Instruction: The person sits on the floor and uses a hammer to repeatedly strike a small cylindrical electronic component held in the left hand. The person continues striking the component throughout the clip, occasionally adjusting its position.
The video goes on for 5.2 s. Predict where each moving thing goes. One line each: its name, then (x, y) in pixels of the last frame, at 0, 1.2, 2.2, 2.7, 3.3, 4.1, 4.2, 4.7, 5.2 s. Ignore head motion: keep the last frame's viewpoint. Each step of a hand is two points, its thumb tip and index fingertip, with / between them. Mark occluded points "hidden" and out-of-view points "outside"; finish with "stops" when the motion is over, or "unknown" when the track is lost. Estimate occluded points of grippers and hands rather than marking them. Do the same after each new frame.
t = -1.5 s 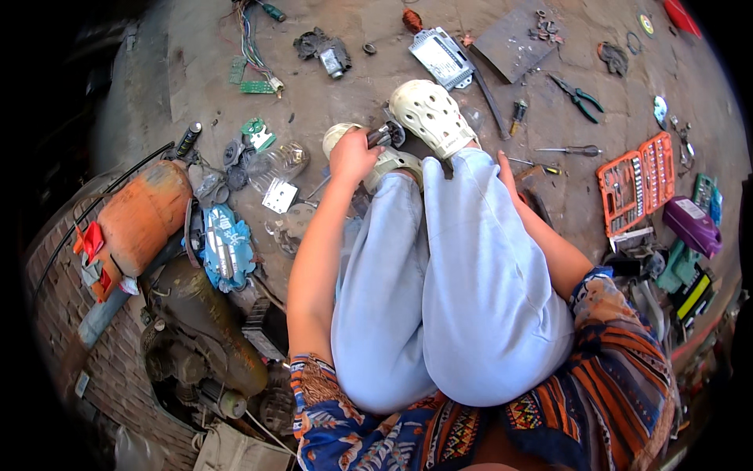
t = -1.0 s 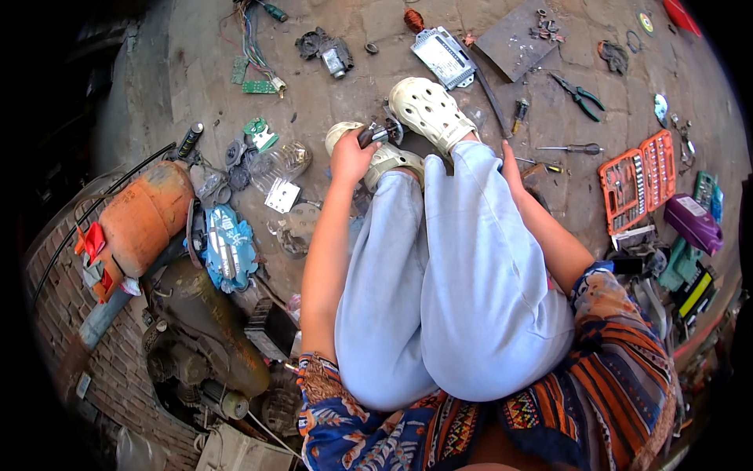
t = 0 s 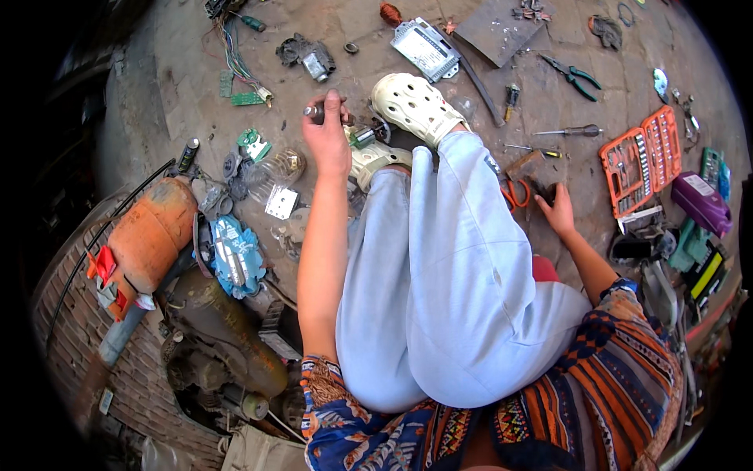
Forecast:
rusty hammer with dark handle: (538, 186) (536, 182) (550, 129) (553, 127) (444, 95) (419, 88) (432, 94) (457, 97) (450, 98)
large brown-handled screwdriver: (329, 115) (328, 108) (340, 110) (340, 102) (352, 107) (342, 129) (344, 128) (351, 134) (358, 137)
left hand: (333, 94)/(334, 98) (336, 89)/(335, 94) (351, 97)/(347, 100) (353, 92)/(351, 96) (362, 100)/(358, 98) (350, 115)/(351, 111) (354, 114)/(355, 111) (363, 118)/(361, 115) (369, 121)/(363, 117)
right hand: (538, 197)/(554, 190) (533, 192)/(546, 186) (544, 135)/(546, 149) (550, 131)/(552, 151) (478, 104)/(483, 120) (439, 106)/(466, 124) (451, 113)/(478, 133) (470, 120)/(491, 143) (464, 121)/(485, 145)

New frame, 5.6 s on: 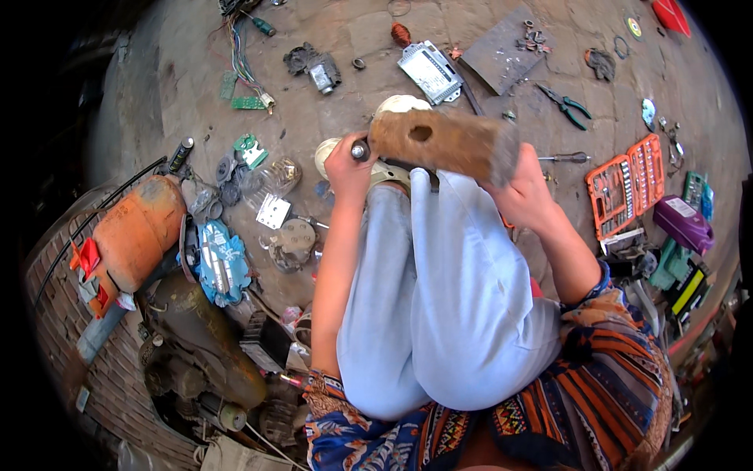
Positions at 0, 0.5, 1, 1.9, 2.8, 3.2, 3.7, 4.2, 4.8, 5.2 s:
rusty hammer with dark handle: (456, 151) (415, 112) (470, 113) (472, 112) (367, 120) (440, 85) (349, 153) (462, 88) (542, 161) (550, 168)
large brown-handled screwdriver: (361, 151) (333, 158) (317, 155) (332, 145) (331, 153) (324, 147) (333, 143) (320, 164) (286, 168) (293, 163)
left hand: (375, 144)/(367, 134) (346, 140)/(343, 139) (321, 139)/(324, 139) (341, 127)/(339, 128) (342, 135)/(339, 136) (332, 131)/(334, 132) (333, 141)/(329, 136) (316, 152)/(320, 149) (280, 151)/(285, 147) (287, 145)/(293, 143)
right hand: (470, 170)/(469, 161) (428, 133)/(441, 146) (482, 133)/(485, 159) (482, 131)/(485, 155) (381, 136)/(408, 148) (449, 106)/(463, 133) (351, 169)/(390, 157) (469, 108)/(481, 135) (545, 170)/(555, 184) (551, 178)/(557, 192)

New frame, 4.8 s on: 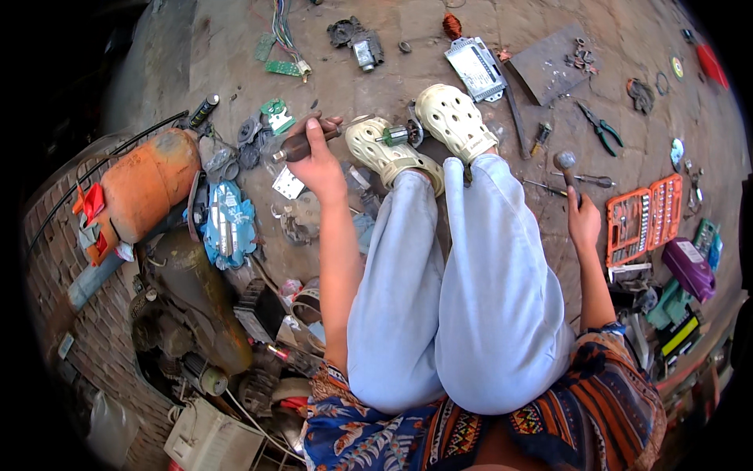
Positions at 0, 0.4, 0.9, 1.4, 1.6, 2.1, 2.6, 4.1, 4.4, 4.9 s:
rusty hammer with dark handle: (569, 179) (574, 187) (575, 187) (575, 188) (571, 188) (582, 217) (562, 227) hidden hidden hidden
large brown-handled screwdriver: (315, 139) (323, 135) (364, 131) (372, 128) (368, 129) (351, 101) (362, 105) stops
motor armature with gear housing: (406, 134) (406, 134) (406, 134) (406, 134) (406, 134) (406, 134) (413, 134) (253, 263) (245, 270) (251, 272)
left hand: (313, 121)/(319, 117) (322, 116)/(328, 114) (378, 113)/(380, 114) (385, 114)/(386, 115) (377, 112)/(379, 113) (359, 102)/(344, 87) (399, 147)/(388, 131) (235, 306)/(276, 286) (234, 308)/(274, 288) (230, 312)/(279, 294)
right hand: (571, 188)/(577, 204) (573, 197)/(576, 212) (574, 194)/(574, 211) (574, 194)/(570, 215) (569, 198)/(568, 212) (579, 230)/(587, 239) (560, 232)/(571, 233) (522, 238)/(521, 216) (511, 244)/(513, 214) (511, 246)/(518, 204)

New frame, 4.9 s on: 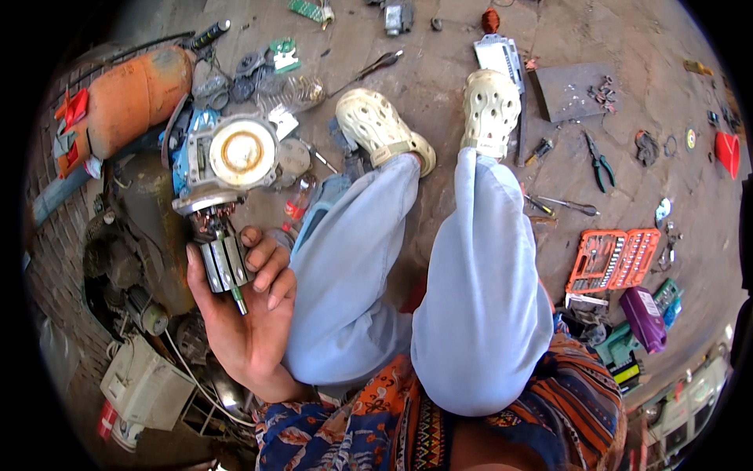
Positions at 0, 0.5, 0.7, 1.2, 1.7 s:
motor armature with gear housing: (220, 203) (180, 233) (182, 230) (180, 218) (213, 231)
left hand: (185, 246)/(244, 235) (159, 287)/(206, 258) (160, 286)/(208, 255) (162, 275)/(210, 242) (176, 279)/(200, 233)
right hand: (488, 244)/(504, 205) (454, 267)/(487, 194) (441, 263)/(473, 166) (488, 197)/(474, 173) (497, 175)/(464, 167)

